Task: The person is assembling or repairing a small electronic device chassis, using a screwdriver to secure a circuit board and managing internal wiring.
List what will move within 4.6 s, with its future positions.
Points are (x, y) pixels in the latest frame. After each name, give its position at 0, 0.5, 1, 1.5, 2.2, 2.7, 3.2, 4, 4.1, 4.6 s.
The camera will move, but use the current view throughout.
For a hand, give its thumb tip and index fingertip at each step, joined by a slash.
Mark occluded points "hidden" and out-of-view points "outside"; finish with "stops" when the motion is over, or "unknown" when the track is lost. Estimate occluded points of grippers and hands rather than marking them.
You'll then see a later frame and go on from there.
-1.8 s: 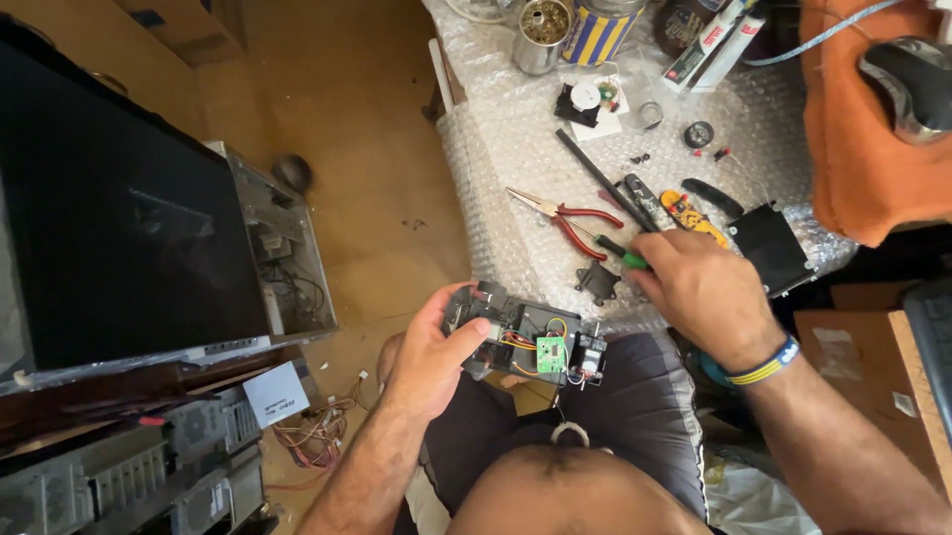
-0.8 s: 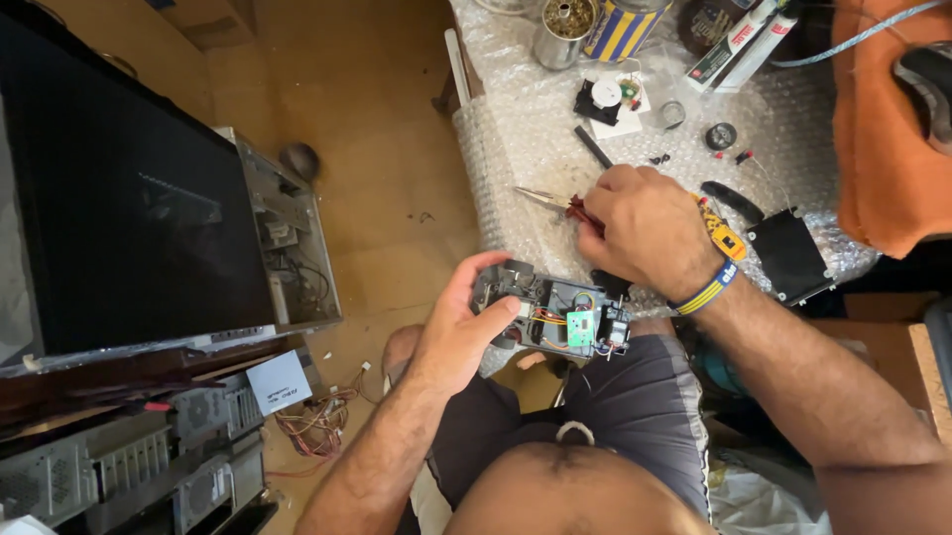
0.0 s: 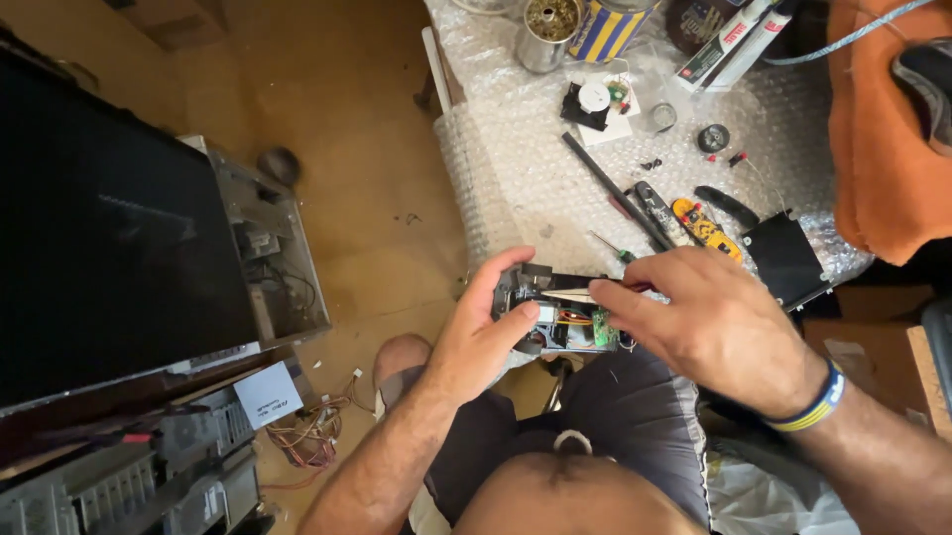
black toy car chassis: (562, 312) (560, 314) (563, 317) (563, 316) (566, 316) (565, 316) (565, 314) (564, 299) (563, 297) (579, 290)
red-handled needle-nose pliers: (586, 296) (577, 303) (572, 307) (570, 308) (570, 308) (571, 308) (570, 305) (576, 286) (575, 288) (603, 320)
left hand: (533, 308)/(535, 252) (540, 312)/(539, 260) (542, 317)/(543, 275) (540, 320)/(542, 281) (539, 320)/(541, 284) (539, 319)/(538, 287) (538, 316)/(540, 284) (546, 288)/(536, 247) (537, 294)/(533, 238) (549, 347)/(531, 243)
right hand: (612, 321)/(600, 288) (604, 321)/(590, 298) (607, 320)/(585, 300) (593, 318)/(583, 305) (588, 318)/(583, 304) (586, 321)/(583, 301) (586, 318)/(580, 297) (548, 354)/(585, 255) (556, 345)/(586, 262) (622, 343)/(614, 322)

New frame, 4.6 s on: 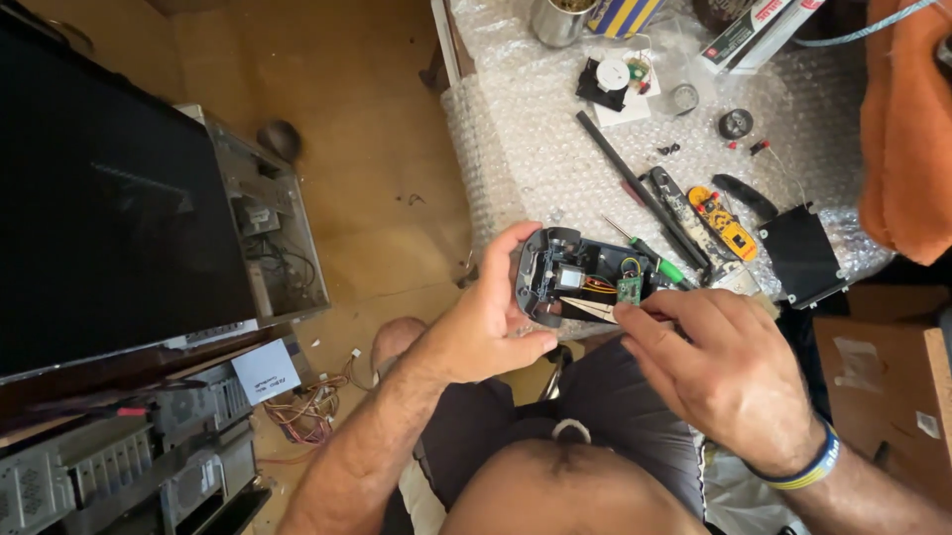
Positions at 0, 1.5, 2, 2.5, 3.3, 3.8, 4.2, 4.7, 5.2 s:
black toy car chassis: (586, 279) (590, 274) (589, 275) (590, 277) (590, 278) (586, 275) (592, 283) (604, 314) (620, 370)
red-handled needle-nose pliers: (610, 312) (597, 297) (593, 301) (595, 304) (596, 304) (601, 298) (853, 219) (812, 136) (808, 139)
left hand: (551, 337)/(537, 229) (551, 330)/(566, 269) (557, 326)/(580, 277) (557, 330)/(579, 286) (561, 331)/(579, 294) (551, 322)/(572, 282) (552, 333)/(571, 278) (529, 374)/(554, 298) (490, 352)/(573, 325)
right hand: (629, 336)/(622, 314) (622, 316)/(603, 287) (619, 312)/(600, 283) (618, 315)/(601, 286) (622, 322)/(603, 288) (628, 322)/(610, 290) (861, 252)/(872, 199) (801, 153)/(828, 119) (796, 207)/(808, 159)

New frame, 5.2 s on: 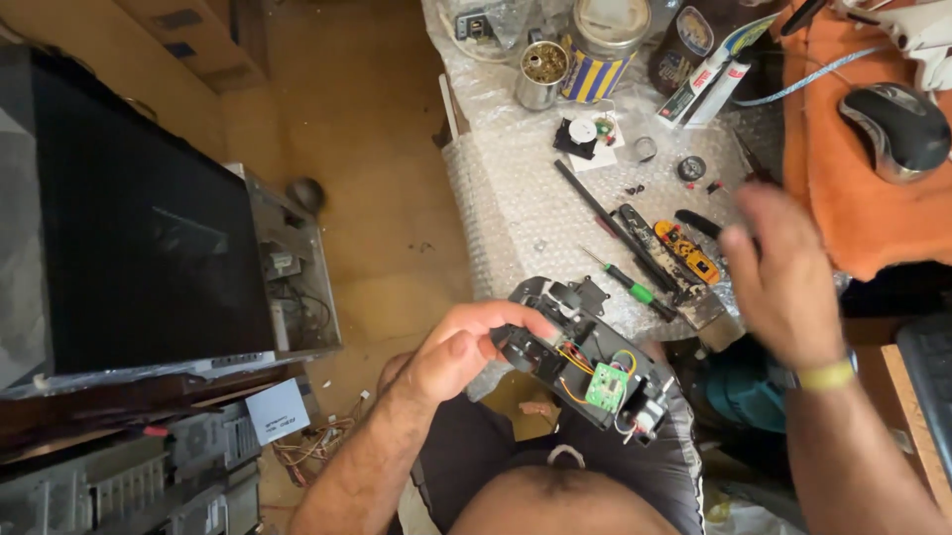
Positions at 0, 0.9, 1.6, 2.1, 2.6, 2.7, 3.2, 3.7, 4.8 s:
black toy car chassis: (580, 361) (613, 403) (606, 447) (613, 461) stops
left hand: (467, 340)/(545, 329) (561, 418)/(581, 363) (560, 434)/(563, 460) (567, 448)/(558, 479) (568, 445)/(554, 480) (567, 446)/(562, 474) (567, 446)/(565, 476) (565, 449)/(547, 487) (563, 444)/(565, 469)
right hand: (734, 232)/(741, 193) (658, 421)/(641, 415) (661, 453)/(644, 417) (667, 437)/(658, 390) (676, 424)/(657, 394) (671, 431)/(659, 394) (658, 438)/(659, 398) (666, 417)/(650, 381) (661, 425)/(652, 385)

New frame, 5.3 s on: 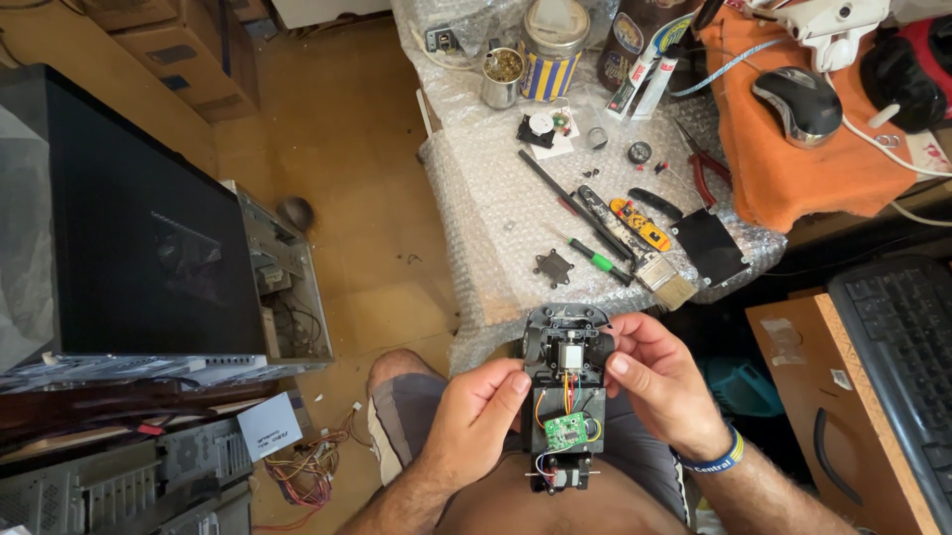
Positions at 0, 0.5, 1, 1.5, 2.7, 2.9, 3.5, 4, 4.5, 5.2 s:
left hand: (524, 376)/(525, 406) (524, 377)/(527, 407) (523, 376)/(516, 409) (521, 373)/(535, 389) (525, 376)/(525, 404) (525, 377)/(533, 398) (524, 378)/(526, 406) (520, 377)/(533, 388) (524, 383)/(506, 413) (523, 390)/(510, 415)
right hand: (612, 361)/(606, 334) (615, 358)/(605, 334) (630, 349)/(605, 336) (622, 368)/(602, 356) (614, 370)/(610, 336) (612, 373)/(611, 339) (623, 365)/(610, 332) (612, 372)/(610, 338) (622, 377)/(612, 339) (619, 388)/(622, 349)

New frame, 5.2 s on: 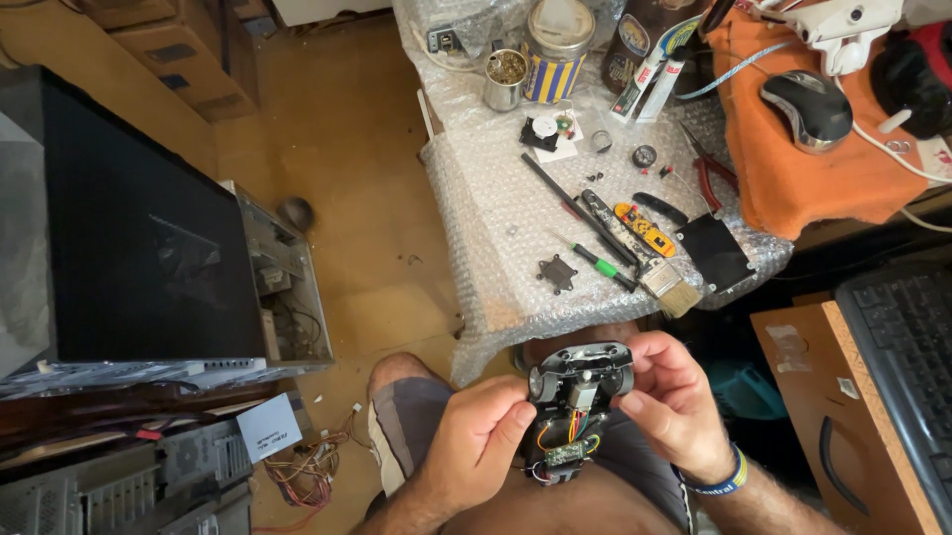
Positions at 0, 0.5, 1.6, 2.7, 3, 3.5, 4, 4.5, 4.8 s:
left hand: (527, 403)/(513, 427) (523, 406)/(527, 412) (524, 412)/(528, 422) (524, 415)/(535, 412) (521, 415)/(523, 422) (521, 415)/(523, 422) (514, 412)/(519, 417) (514, 413)/(537, 398) (521, 419)/(543, 406)
right hand: (624, 399)/(627, 359) (634, 400)/(622, 359) (630, 410)/(628, 370) (634, 414)/(625, 370) (629, 417)/(629, 374) (630, 418)/(627, 376) (630, 419)/(608, 368) (612, 412)/(598, 397) (621, 416)/(602, 394)

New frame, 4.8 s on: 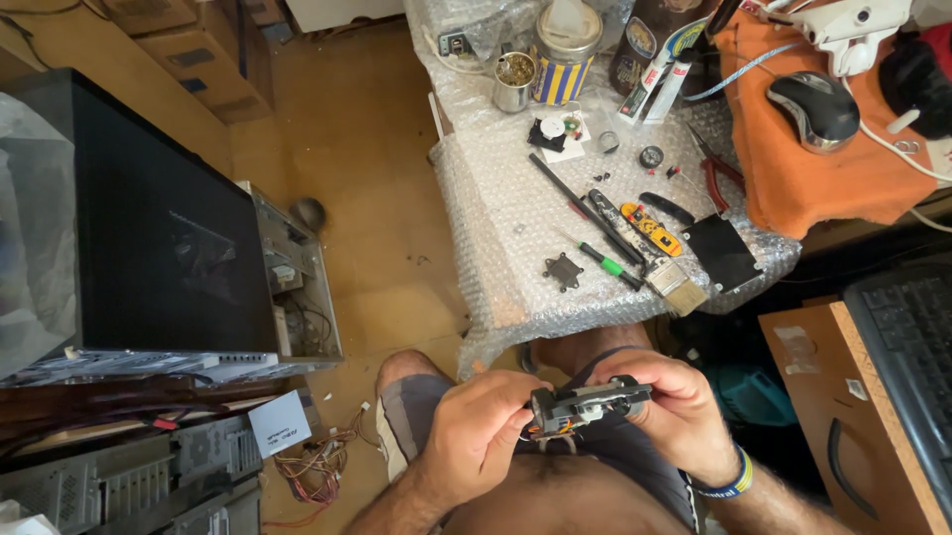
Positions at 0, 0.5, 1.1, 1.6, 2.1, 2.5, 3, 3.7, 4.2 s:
black toy car chassis: (582, 407) (582, 404) (562, 383) (547, 345) (505, 372) (500, 378) (504, 392) (458, 342) (471, 301)
left hand: (522, 407)/(544, 395) (523, 404)/(546, 390) (512, 377)/(530, 371) (580, 416)/(517, 327) (478, 401)/(542, 352) (454, 404)/(546, 363) (465, 424)/(551, 378) (421, 361)/(458, 320) (437, 315)/(507, 294)
right hand: (621, 407)/(604, 387) (615, 400)/(602, 382) (605, 396)/(602, 379) (576, 375)/(582, 366) (601, 415)/(578, 409) (612, 409)/(589, 403) (613, 407)/(594, 398) (617, 361)/(602, 358) (611, 323)/(597, 323)

